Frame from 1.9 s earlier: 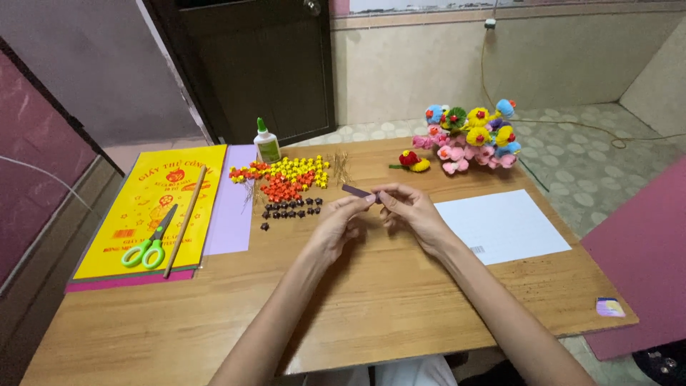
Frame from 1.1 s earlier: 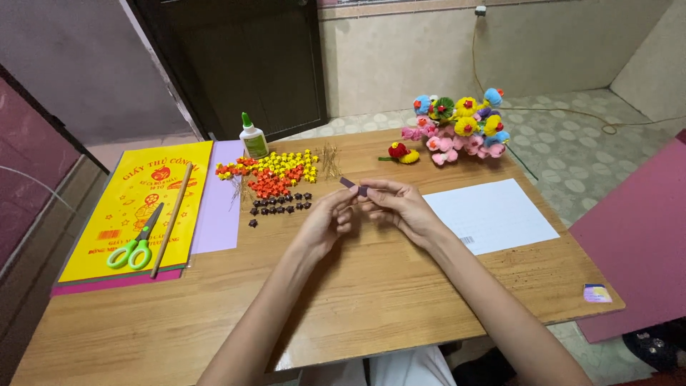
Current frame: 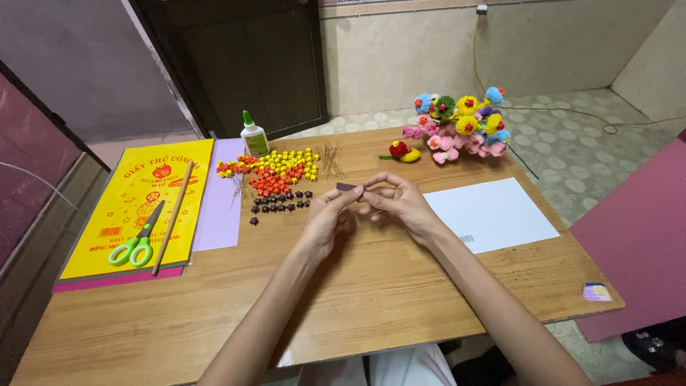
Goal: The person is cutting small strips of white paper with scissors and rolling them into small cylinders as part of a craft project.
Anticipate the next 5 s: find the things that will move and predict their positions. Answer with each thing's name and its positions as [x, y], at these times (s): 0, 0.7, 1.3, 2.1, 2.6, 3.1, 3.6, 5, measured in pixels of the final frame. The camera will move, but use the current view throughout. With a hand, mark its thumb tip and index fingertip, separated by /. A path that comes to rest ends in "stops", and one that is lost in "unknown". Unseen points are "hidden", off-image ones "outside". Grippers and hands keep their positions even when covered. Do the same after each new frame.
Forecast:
left hand: [364, 188]/[361, 194] [360, 193]/[362, 192] [366, 194]/[365, 195] [366, 187]/[363, 192] [367, 193]/[365, 196] [368, 190]/[363, 189] [355, 193]/[360, 180] [363, 196]/[367, 194]
right hand: [364, 194]/[364, 185] [372, 185]/[368, 185] [371, 187]/[368, 184] [369, 184]/[363, 180] [372, 186]/[364, 181] [371, 187]/[365, 184] [375, 184]/[370, 184] [369, 187]/[368, 186]

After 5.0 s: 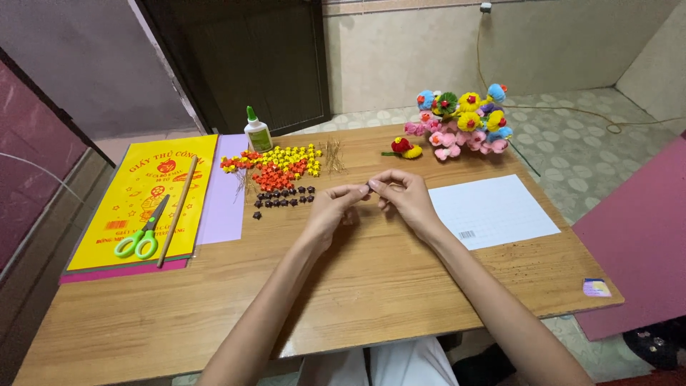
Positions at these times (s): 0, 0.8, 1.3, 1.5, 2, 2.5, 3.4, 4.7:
right hand: [372, 182]/[371, 181] [368, 199]/[363, 185] [368, 197]/[368, 179] stops

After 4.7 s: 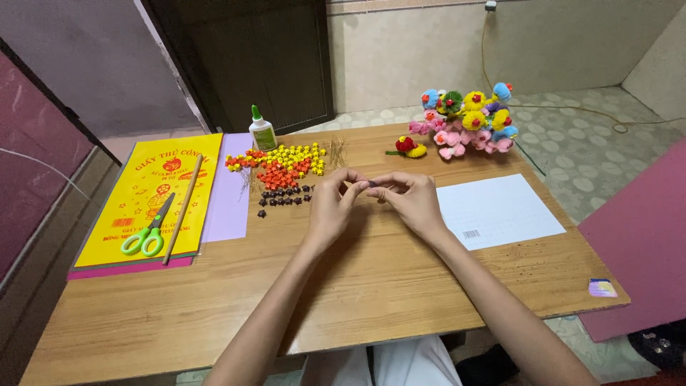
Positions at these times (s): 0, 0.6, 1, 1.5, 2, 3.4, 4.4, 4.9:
right hand: [369, 193]/[371, 180] [368, 194]/[369, 182] [369, 189]/[371, 173] [371, 188]/[367, 172] [370, 196]/[363, 183] [375, 184]/[372, 179] stops

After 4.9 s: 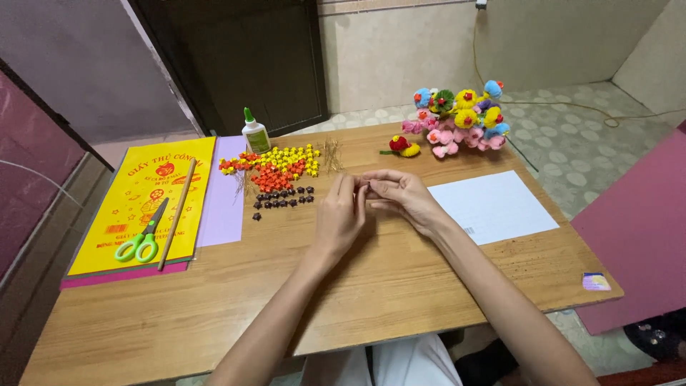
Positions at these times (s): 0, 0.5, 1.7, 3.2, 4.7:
dark brown paper strip folded into a star: [367, 187] [367, 188] [369, 190] [233, 237] [247, 218]
left hand: [366, 189]/[364, 190] [364, 186]/[363, 186] [365, 188]/[363, 188] [240, 232]/[244, 234] [243, 234]/[246, 227]
right hand: [370, 181]/[364, 176] [369, 182]/[363, 176] [369, 184]/[361, 179] [315, 221]/[314, 215] [259, 218]/[258, 207]

